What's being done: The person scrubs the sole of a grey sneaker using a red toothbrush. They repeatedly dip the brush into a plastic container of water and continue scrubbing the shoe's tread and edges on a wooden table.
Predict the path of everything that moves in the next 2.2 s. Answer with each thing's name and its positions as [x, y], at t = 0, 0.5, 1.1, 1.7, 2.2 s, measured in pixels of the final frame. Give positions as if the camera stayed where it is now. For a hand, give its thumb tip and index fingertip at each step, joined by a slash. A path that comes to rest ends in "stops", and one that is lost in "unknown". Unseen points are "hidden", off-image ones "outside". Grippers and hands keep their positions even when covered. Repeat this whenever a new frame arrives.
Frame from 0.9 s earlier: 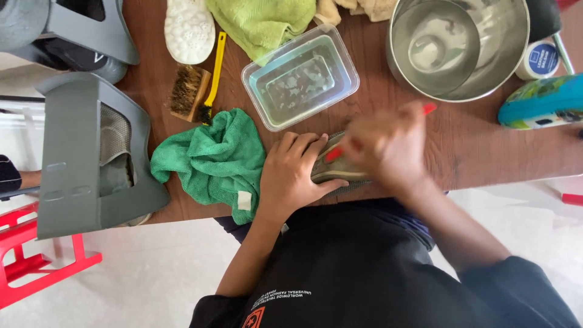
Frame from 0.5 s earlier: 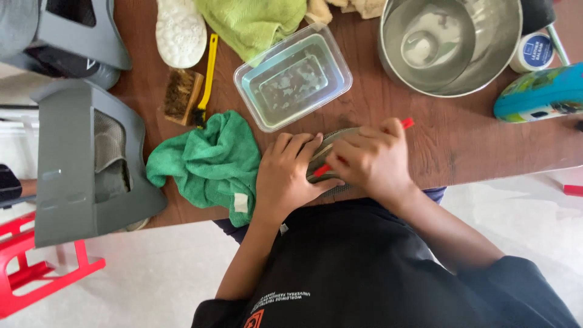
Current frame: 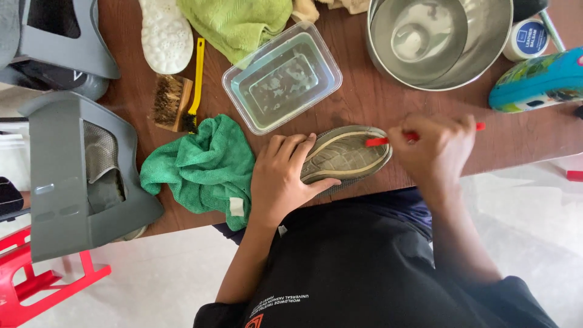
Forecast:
red toothbrush: [423, 135] [380, 150] [366, 125] [472, 47] [465, 54]
left hand: [335, 184]/[314, 138] [335, 184]/[317, 138] [336, 170]/[307, 134] [416, 128]/[406, 84] [421, 108]/[419, 74]
right hand: [397, 127]/[402, 137] [353, 145]/[362, 153] [362, 123]/[359, 116] [481, 61]/[479, 51] [469, 63]/[473, 61]

